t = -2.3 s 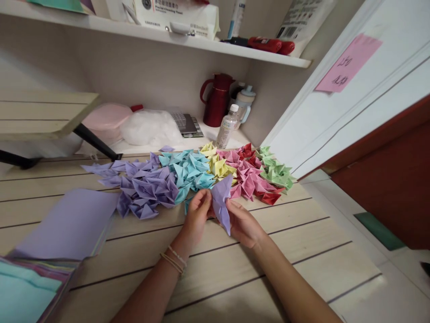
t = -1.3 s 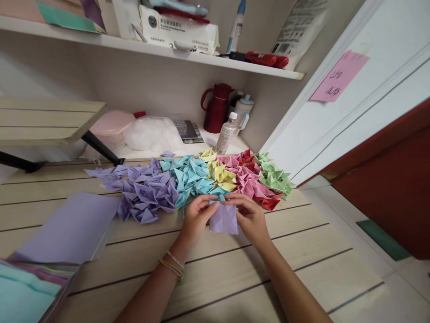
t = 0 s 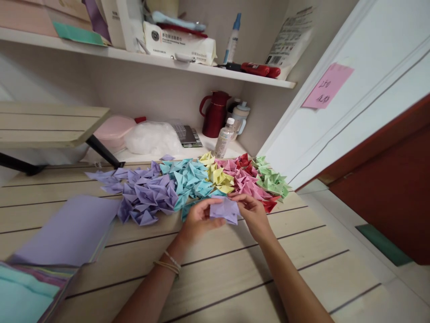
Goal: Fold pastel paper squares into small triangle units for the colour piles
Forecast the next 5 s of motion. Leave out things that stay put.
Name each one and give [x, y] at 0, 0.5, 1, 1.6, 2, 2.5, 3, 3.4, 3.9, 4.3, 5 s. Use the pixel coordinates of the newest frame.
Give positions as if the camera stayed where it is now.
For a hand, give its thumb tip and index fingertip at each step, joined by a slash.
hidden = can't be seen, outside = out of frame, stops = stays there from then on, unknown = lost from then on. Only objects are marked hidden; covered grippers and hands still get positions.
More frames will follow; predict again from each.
purple origami paper: [225, 210] [219, 207] [219, 208] [220, 209] [214, 211] [215, 211] [222, 207] [220, 205] [218, 206] stops
left hand: [226, 221]/[222, 204] [212, 205]/[215, 203] [208, 203]/[210, 205] [224, 219]/[223, 205] [218, 205]/[215, 204] [213, 204]/[204, 197] [224, 216]/[217, 202] [217, 205]/[215, 206] [217, 207]/[216, 196] [216, 212]/[212, 198] [212, 204]/[209, 204]
right hand: [233, 204]/[233, 203] [226, 219]/[227, 197] [224, 229]/[222, 197] [227, 206]/[225, 200] [224, 211]/[224, 196] [222, 216]/[221, 204] [230, 211]/[230, 201] [229, 210]/[228, 206] [229, 207]/[226, 200] [227, 211]/[224, 206] [227, 204]/[226, 202]

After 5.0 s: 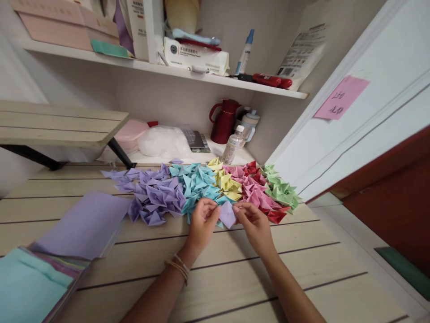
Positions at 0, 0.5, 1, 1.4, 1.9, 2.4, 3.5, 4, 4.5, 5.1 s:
purple origami paper: [227, 214] [226, 211] [223, 209] [226, 211] [225, 212] [222, 218] [211, 234] [214, 225] [214, 228] [212, 229]
left hand: [221, 209]/[218, 208] [224, 212]/[224, 207] [222, 212]/[224, 204] [221, 213]/[218, 197] [221, 213]/[221, 208] [222, 219]/[218, 211] [212, 226]/[207, 223] [219, 240]/[212, 215] [214, 234]/[203, 228] [208, 229]/[197, 219]
right hand: [235, 210]/[234, 208] [234, 215]/[228, 209] [230, 215]/[227, 207] [233, 214]/[227, 205] [234, 218]/[227, 213] [226, 219]/[220, 212] [217, 233]/[215, 229] [222, 224]/[217, 223] [222, 227]/[219, 226] [227, 237]/[225, 221]

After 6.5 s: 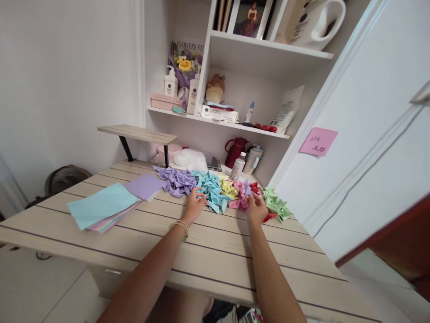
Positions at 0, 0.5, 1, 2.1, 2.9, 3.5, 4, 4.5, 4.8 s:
purple origami paper: [247, 188] [230, 185] hidden hidden hidden hidden hidden hidden hidden
light blue origami paper: [103, 205] [103, 205] [101, 206] [211, 185] [218, 202] [222, 198] [229, 202] [224, 198] [225, 199]
left hand: [207, 196]/[203, 190] [214, 205]/[213, 206] [214, 209]/[215, 211] [199, 185]/[208, 189] [205, 189]/[209, 190] [220, 206]/[218, 201] [224, 208]/[221, 209] [223, 205]/[218, 206] [223, 207]/[217, 207]
right hand: [251, 195]/[252, 193] [237, 191]/[236, 189] [131, 215]/[128, 194] [224, 188]/[224, 187] [239, 209]/[229, 203] [225, 214]/[220, 214] [229, 205]/[233, 196] [230, 205]/[229, 206] [231, 204]/[227, 206]

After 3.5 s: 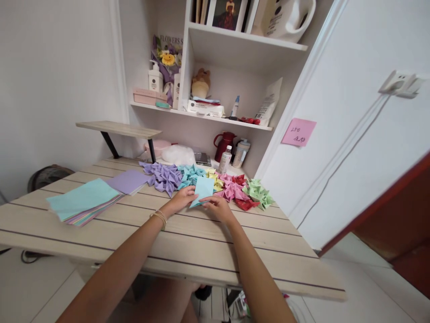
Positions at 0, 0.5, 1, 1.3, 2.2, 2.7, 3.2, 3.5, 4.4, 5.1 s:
light blue origami paper: [204, 189] [210, 192] [205, 189] [206, 190] [202, 196] [203, 193] [202, 197] [201, 193] [204, 198] [198, 203]
right hand: [204, 203]/[201, 204] [209, 195]/[215, 187] [209, 195]/[210, 196] [210, 193]/[208, 196] [204, 198]/[202, 201] [205, 201]/[204, 201] [203, 201]/[201, 197] [200, 204]/[206, 188] [208, 198]/[207, 198] [205, 204]/[204, 204]

